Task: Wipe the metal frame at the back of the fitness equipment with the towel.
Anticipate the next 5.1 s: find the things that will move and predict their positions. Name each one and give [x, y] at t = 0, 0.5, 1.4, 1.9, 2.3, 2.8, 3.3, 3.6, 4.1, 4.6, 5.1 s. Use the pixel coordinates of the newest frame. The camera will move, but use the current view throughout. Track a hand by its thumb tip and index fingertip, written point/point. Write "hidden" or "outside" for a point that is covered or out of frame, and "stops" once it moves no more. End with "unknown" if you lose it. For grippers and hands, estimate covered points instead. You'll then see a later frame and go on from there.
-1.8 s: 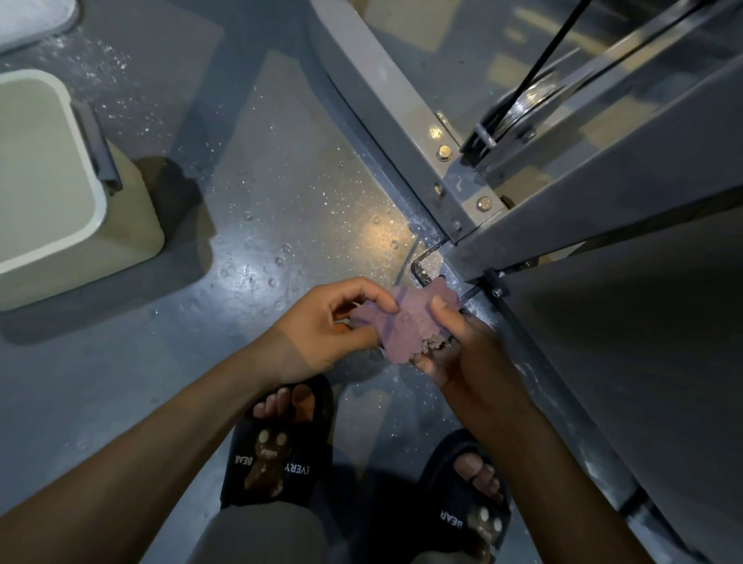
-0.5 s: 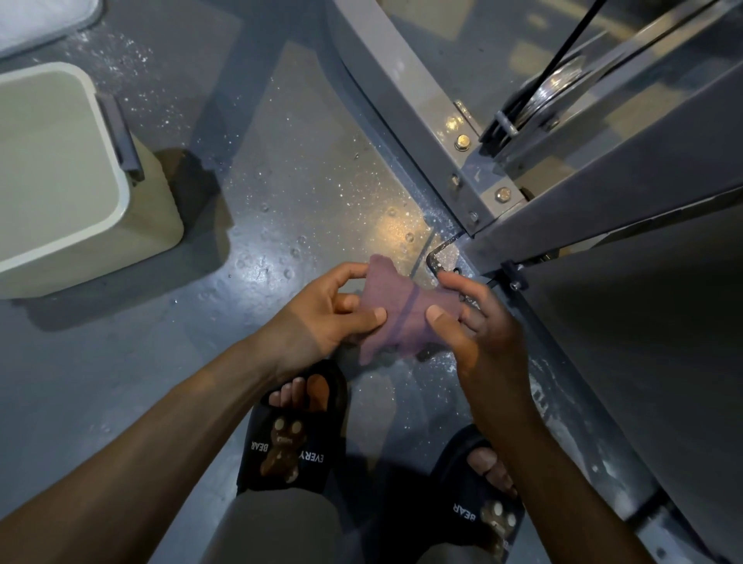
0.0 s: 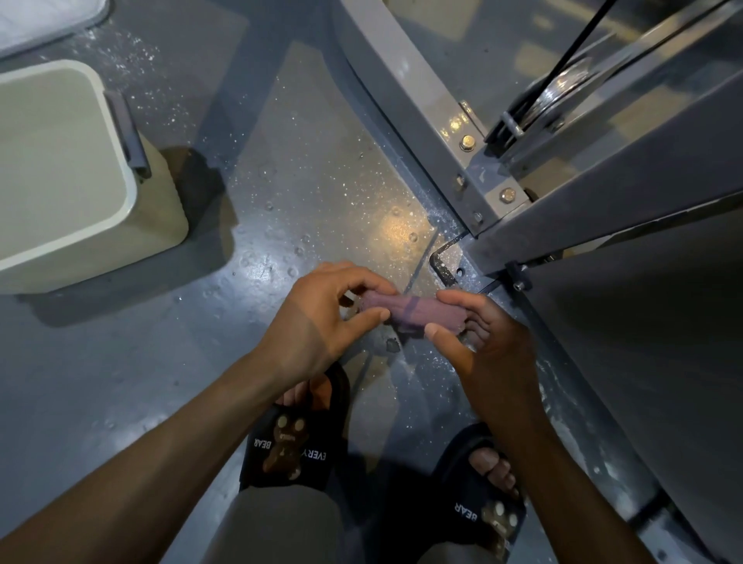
small pink-purple towel: [411, 312] [408, 337] [419, 320] [407, 324] [418, 308] [419, 266] [415, 16] [479, 132] [475, 146] [476, 156] [533, 163]
left hand: [385, 313]/[393, 294] [395, 302]/[402, 280] [413, 335]/[409, 321] [408, 318]/[419, 327] [402, 309]/[420, 284] [433, 262]/[430, 255] [414, 49]/[412, 19] [466, 133]/[468, 129] [458, 141]/[463, 143] [475, 148]/[481, 136] [535, 166]/[523, 173]
right hand: [429, 331]/[438, 298] [436, 335]/[432, 330] [430, 322]/[427, 296] [426, 300]/[425, 307] [435, 309]/[429, 290] [438, 288]/[446, 277] [432, 285]/[432, 265] [444, 279]/[438, 261] [443, 288]/[435, 271] [434, 296]/[428, 280] [431, 307]/[422, 293]

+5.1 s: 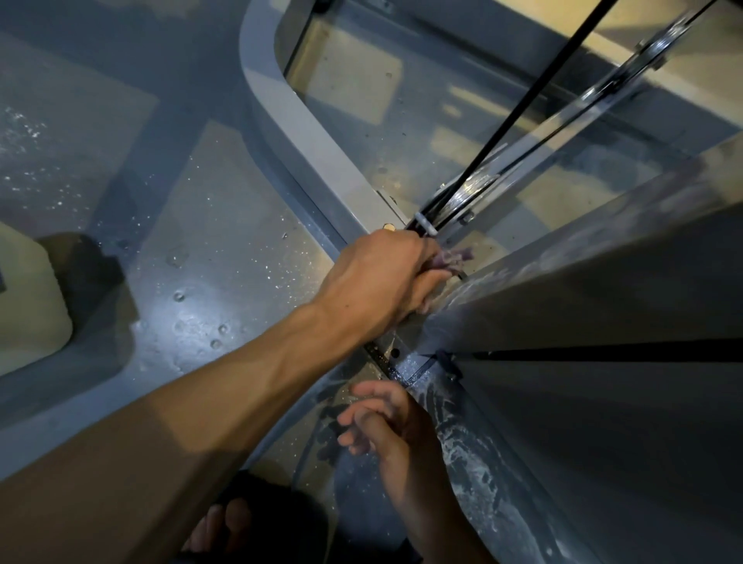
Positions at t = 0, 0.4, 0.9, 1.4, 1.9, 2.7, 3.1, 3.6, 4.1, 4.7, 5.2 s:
small pink-purple towel: [448, 259] [460, 266] [418, 277] [408, 291] [385, 266] [411, 266] [430, 285] hidden hidden [396, 305] [407, 311]
left hand: [450, 264]/[440, 268] [446, 273]/[463, 243] [416, 276]/[421, 274] [407, 290]/[414, 286] [384, 268]/[395, 257] [412, 260]/[414, 254] [432, 287]/[440, 272] [350, 271]/[351, 266] [354, 276]/[352, 268] [407, 328]/[396, 317] [401, 322]/[412, 304]
right hand: [359, 416]/[350, 395] [357, 419]/[347, 405] [357, 419]/[352, 407] [363, 421]/[351, 405] [356, 419]/[347, 406] [364, 425]/[351, 407] [360, 433]/[347, 414] [360, 427]/[352, 417] [373, 426]/[358, 413] [371, 428]/[356, 414] [370, 436]/[355, 424]

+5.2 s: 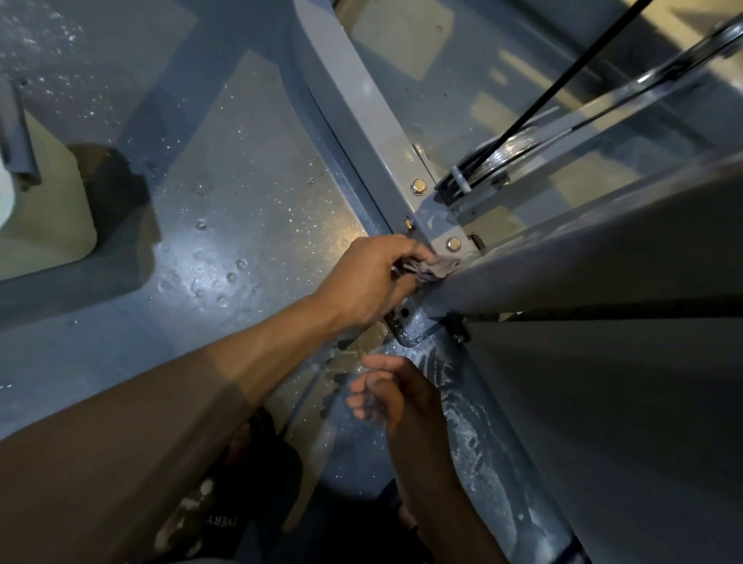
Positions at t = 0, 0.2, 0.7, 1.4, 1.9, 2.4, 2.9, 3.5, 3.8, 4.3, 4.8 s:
small pink-purple towel: [425, 269] [372, 249] [398, 259] [398, 275] [381, 275] [389, 284] [409, 345] [413, 332] [400, 300] [400, 302] [407, 327]
left hand: [417, 279]/[431, 262] [371, 258]/[375, 256] [396, 254]/[389, 260] [395, 269]/[391, 276] [386, 277]/[389, 273] [382, 288]/[389, 293] [409, 343]/[412, 348] [409, 317]/[407, 328] [398, 294]/[403, 300] [399, 290]/[395, 293] [401, 321]/[409, 327]
right hand: [373, 381]/[360, 368] [375, 388]/[362, 374] [377, 389]/[367, 373] [383, 384]/[369, 369] [380, 392]/[366, 376] [376, 417]/[367, 404] [370, 408]/[365, 400] [366, 403]/[362, 396] [381, 404]/[371, 390] [379, 409]/[370, 399] [370, 427]/[363, 415]

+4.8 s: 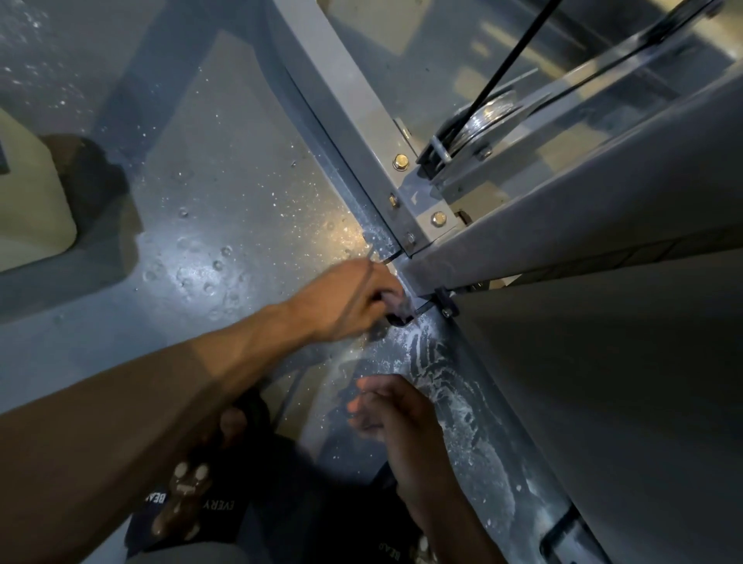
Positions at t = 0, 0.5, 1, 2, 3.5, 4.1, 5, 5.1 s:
small pink-purple towel: [396, 305] hidden hidden [403, 264] [386, 258] [390, 259] [396, 260] [397, 265]
left hand: [390, 299]/[399, 305] [404, 296]/[409, 292] [407, 301]/[414, 294] [400, 264]/[406, 261] [383, 248]/[393, 245] [396, 260]/[401, 246] [385, 253]/[412, 239] [385, 261]/[410, 254]
right hand: [361, 403]/[354, 392] [362, 390]/[353, 383] [356, 390]/[351, 390] [361, 393]/[351, 382] [368, 357]/[364, 351] [374, 357]/[367, 349] [365, 361]/[358, 351] [370, 361]/[358, 352]

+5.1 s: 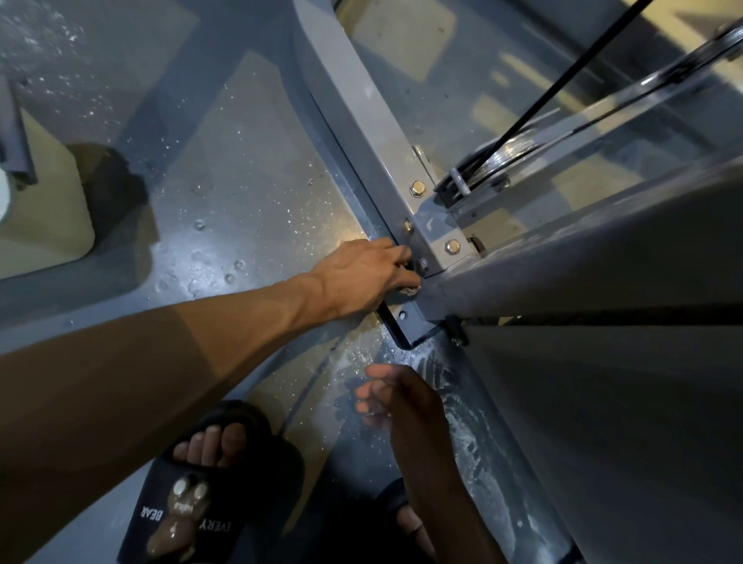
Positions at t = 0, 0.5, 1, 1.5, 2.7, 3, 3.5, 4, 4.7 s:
small pink-purple towel: [407, 290] [396, 290] [400, 289] hidden [401, 281] [414, 276] [408, 283] [386, 285] [410, 329]
left hand: [396, 284]/[422, 278] [392, 279]/[397, 286] [396, 278]/[409, 286] [390, 303]/[406, 287] [397, 280]/[397, 276] [414, 274]/[401, 271] [408, 284]/[402, 284] [387, 280]/[382, 276] [369, 317]/[392, 319]
right hand: [376, 386]/[365, 376] [372, 387]/[366, 377] [374, 399]/[360, 381] [376, 399]/[363, 382] [394, 320]/[401, 304] [378, 342]/[378, 323] [373, 360]/[370, 339] [378, 374]/[368, 353] [409, 344]/[407, 329]

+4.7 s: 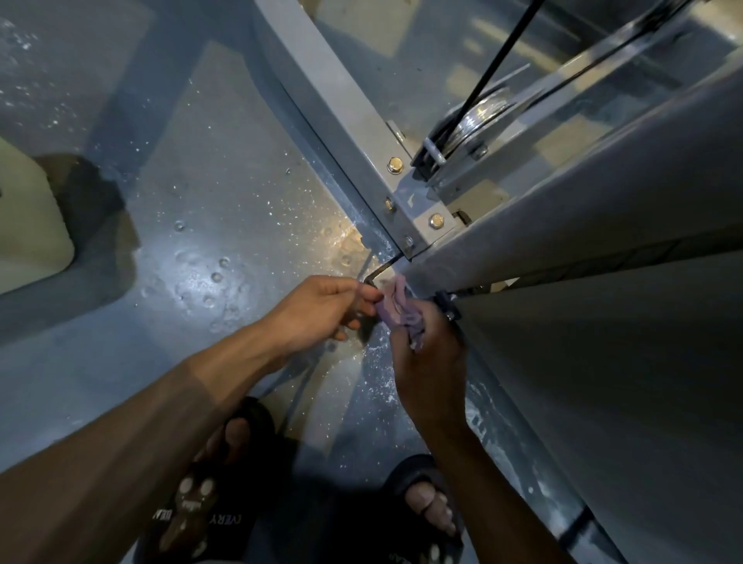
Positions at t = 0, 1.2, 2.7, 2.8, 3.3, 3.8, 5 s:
small pink-purple towel: [401, 308] [403, 318] [411, 310] [407, 306] [374, 351] [386, 301] [391, 305]
left hand: [358, 300]/[381, 300] [346, 327]/[367, 325] [336, 337]/[367, 335] [338, 335]/[366, 334] [328, 317]/[349, 329] stops
right hand: [401, 324]/[399, 309] [405, 333]/[406, 318] [413, 331]/[420, 308] [410, 320]/[412, 303] [386, 328]/[376, 345] [399, 315]/[399, 278] [399, 323]/[404, 313]

